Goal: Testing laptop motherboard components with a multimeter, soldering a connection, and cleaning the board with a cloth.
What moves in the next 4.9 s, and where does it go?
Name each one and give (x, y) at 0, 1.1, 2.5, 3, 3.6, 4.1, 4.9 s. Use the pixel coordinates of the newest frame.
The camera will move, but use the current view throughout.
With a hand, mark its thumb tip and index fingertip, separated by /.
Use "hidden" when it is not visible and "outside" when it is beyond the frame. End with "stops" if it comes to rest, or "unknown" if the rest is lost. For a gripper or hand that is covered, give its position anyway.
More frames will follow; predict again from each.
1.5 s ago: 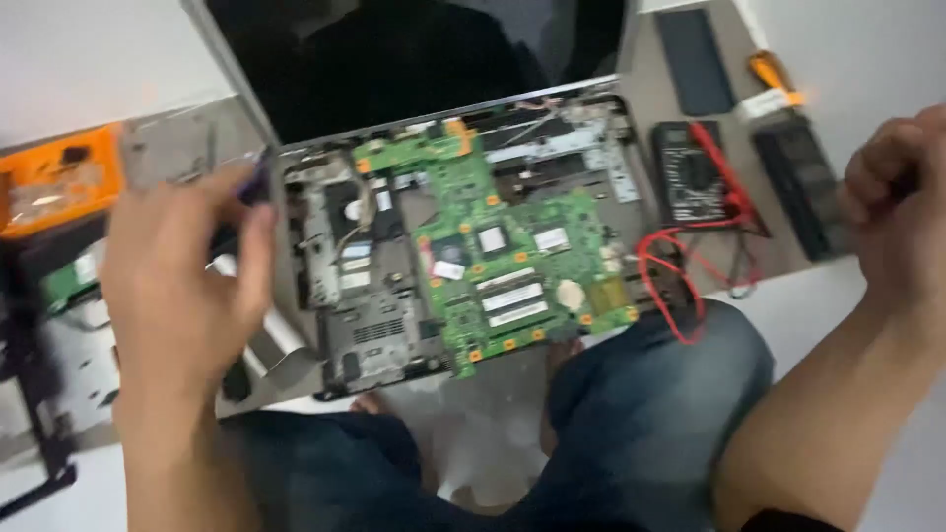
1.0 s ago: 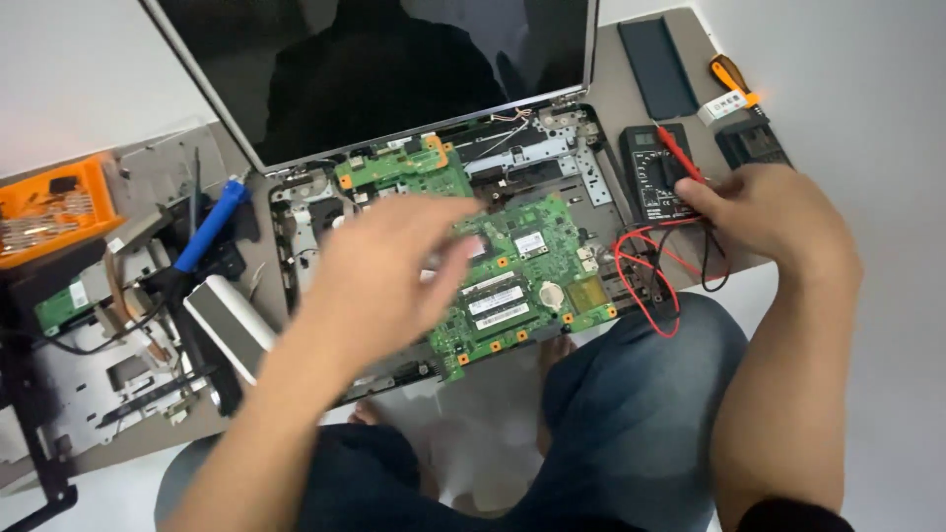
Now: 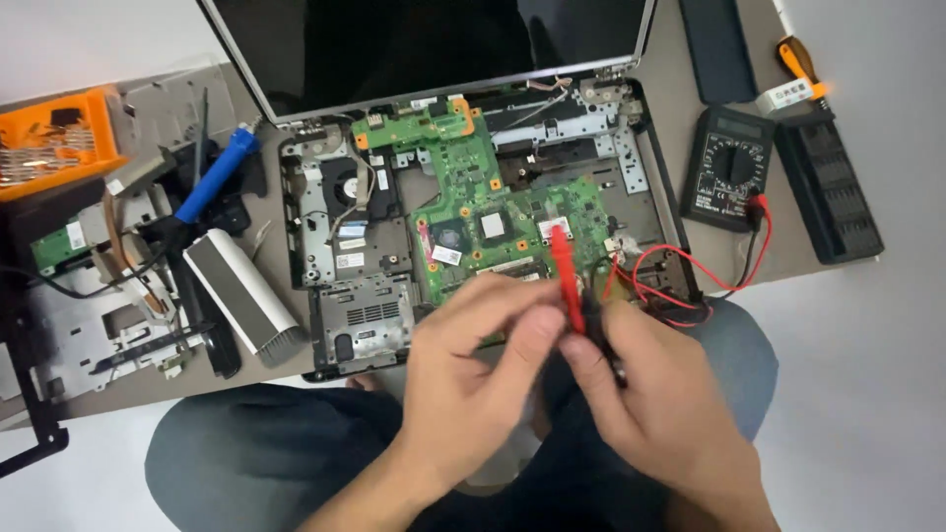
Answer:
red multimeter probe: (568, 278) (493, 315) (463, 361) (438, 367) (466, 303) (448, 168) (413, 157)
black multimeter probe: (596, 325) hidden hidden hidden (636, 319) (628, 200) (585, 129)
left hand: (548, 324)/(565, 292) (506, 346)/(517, 323) (476, 389)/(491, 367) (452, 391)/(469, 368) (462, 325)/(440, 265) (419, 202)/(471, 151) (425, 167)/(427, 134)
right hand: (572, 353)/(596, 356) (663, 375)/(656, 424) (515, 442)/(482, 454) (557, 343)/(554, 339) (645, 345)/(642, 310) (610, 131)/(591, 109) (571, 131)/(571, 123)

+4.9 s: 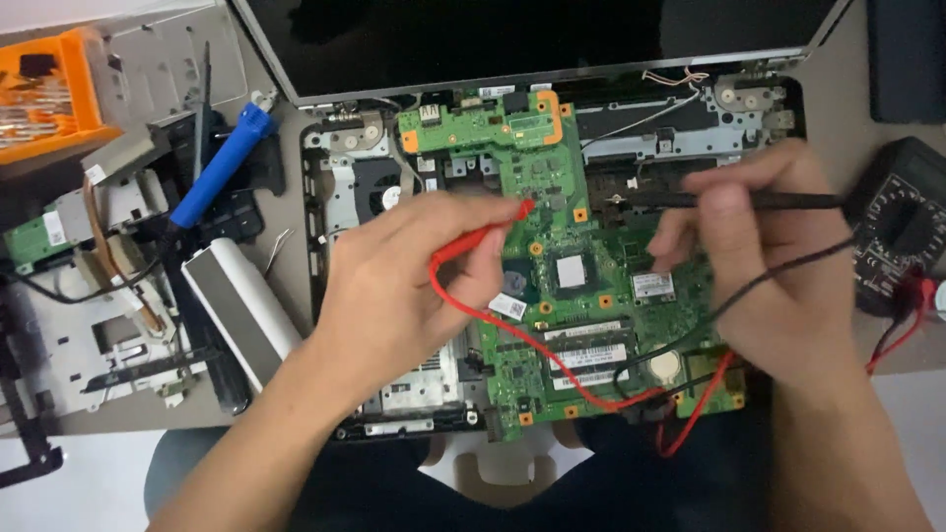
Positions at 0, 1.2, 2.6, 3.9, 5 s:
red multimeter probe: (482, 233) (494, 249) (520, 258) (570, 389) (518, 371)
black multimeter probe: (732, 199) (669, 199) (723, 205) (603, 484) (557, 454)
black digital multimeter: (894, 225) (894, 225) (894, 225) (919, 256) (808, 246)
left hand: (496, 245)/(507, 202) (503, 260)/(523, 221) (524, 270)/(542, 237) (594, 398)/(607, 390) (531, 382)/(546, 367)
right hand: (710, 199)/(709, 183) (637, 201)/(640, 194) (691, 210)/(698, 199) outside (782, 256)/(884, 172)

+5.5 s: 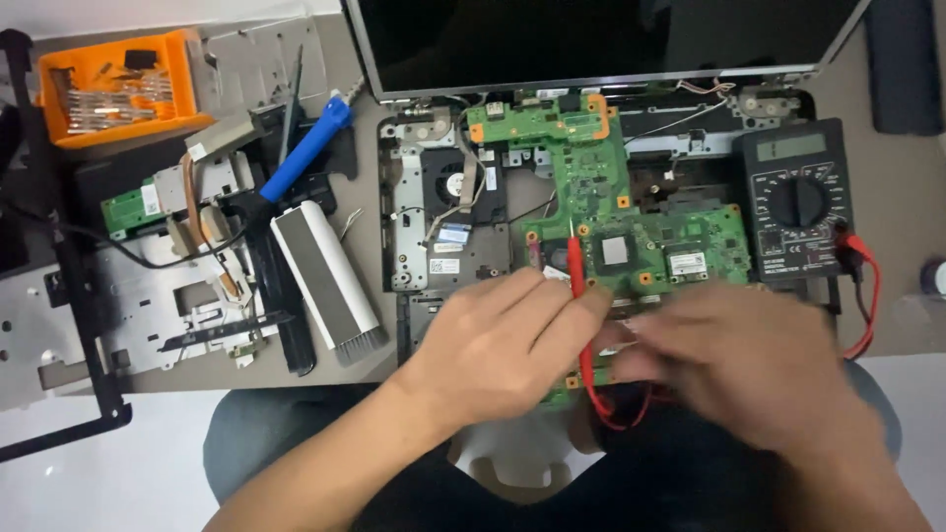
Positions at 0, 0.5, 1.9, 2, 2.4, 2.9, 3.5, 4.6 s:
red multimeter probe: (578, 288) (489, 288) (548, 261) (549, 261) (551, 258) stops
black multimeter probe: (696, 347) (758, 344) (664, 261) (664, 259) (664, 259) (663, 255) stops
left hand: (595, 316)/(599, 280) (514, 305)/(507, 271) (558, 274)/(567, 235) stops
right hand: (629, 373)/(640, 330) (804, 382)/(770, 334) (644, 252)/(643, 236) (639, 249)/(641, 231) (642, 246)/(640, 230) (637, 250)/(636, 233) stops

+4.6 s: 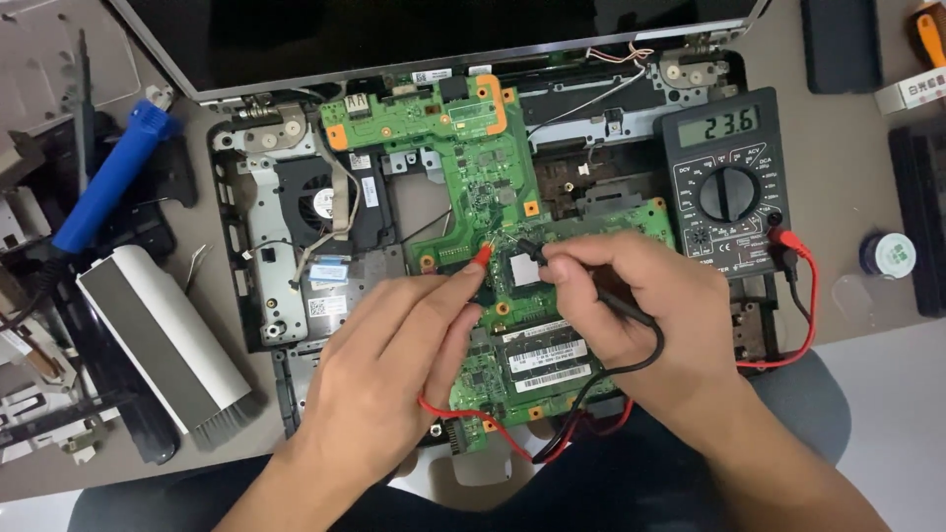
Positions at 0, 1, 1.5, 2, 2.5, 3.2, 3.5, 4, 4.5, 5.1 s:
red multimeter probe: (460, 299) (461, 301) (464, 303) (463, 319) (467, 336) (532, 339) (533, 317) (530, 288) stops
black multimeter probe: (587, 284) (589, 288) (591, 289) (714, 267) (771, 304) (772, 323) (689, 316) (672, 311) stops
left hand: (468, 314)/(474, 270) (471, 318)/(477, 273) (472, 319)/(478, 275) (473, 328)/(478, 292) (486, 339)/(479, 306) (543, 351)/(554, 313) (553, 324)/(567, 280) (543, 299)/(562, 265) stops
right hand: (558, 277)/(559, 259) (559, 281)/(557, 260) (560, 284)/(558, 263) (687, 237)/(716, 240) (743, 308)/(761, 272) (713, 272)/(720, 279) (645, 277)/(650, 280) (630, 277)/(644, 276) stops

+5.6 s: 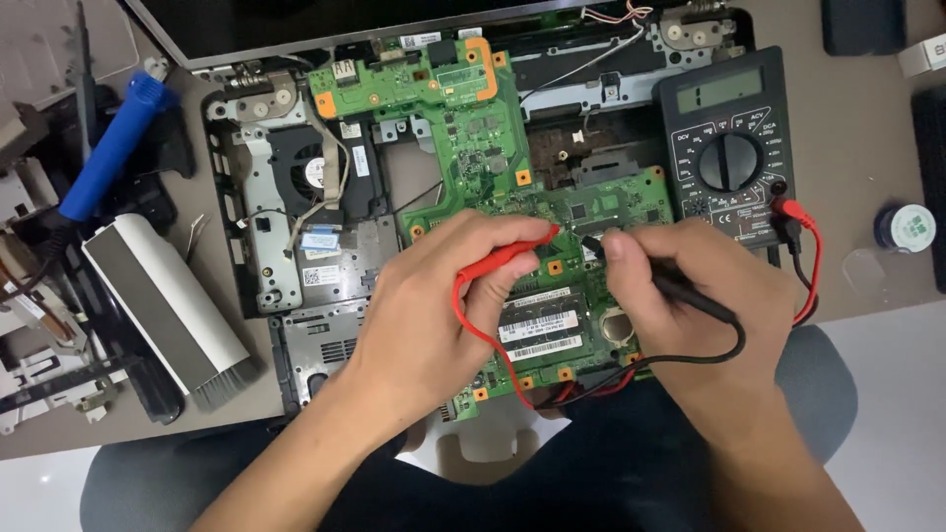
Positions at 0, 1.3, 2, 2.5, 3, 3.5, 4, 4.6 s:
red multimeter probe: (507, 253) (503, 246) (507, 249) (503, 249) (506, 250) (507, 251) (505, 253) (511, 280)
left hand: (528, 264)/(543, 233) (524, 256)/(540, 227) (525, 259)/(542, 231) (524, 257)/(540, 229) (524, 258)/(541, 231) (526, 259)/(542, 231) (525, 262)/(542, 234) (535, 286)/(553, 247)

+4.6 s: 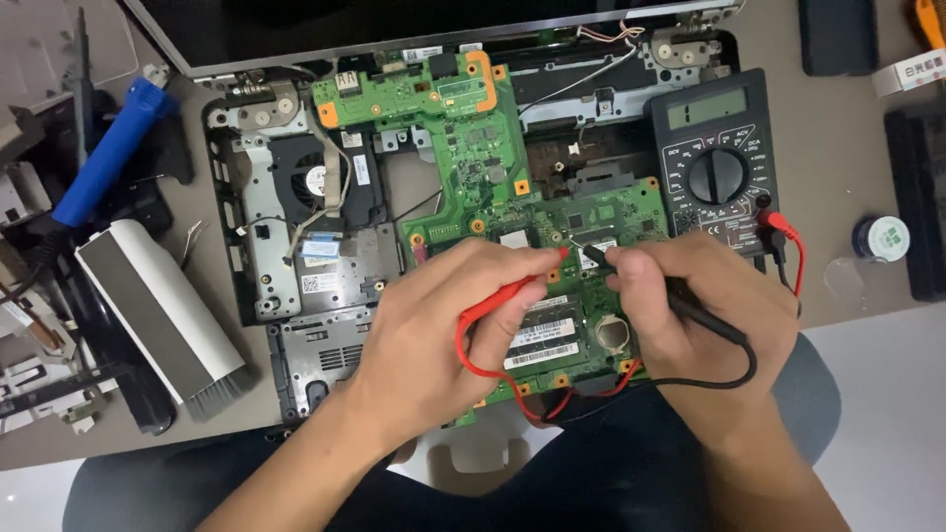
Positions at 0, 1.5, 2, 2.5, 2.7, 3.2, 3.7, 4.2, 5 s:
red multimeter probe: (511, 288) (515, 208) (511, 204) (506, 210) stops
left hand: (535, 294)/(553, 256) (526, 223)/(537, 209) (523, 219)/(536, 209) (520, 218)/(529, 211) (514, 222)/(530, 215) stops

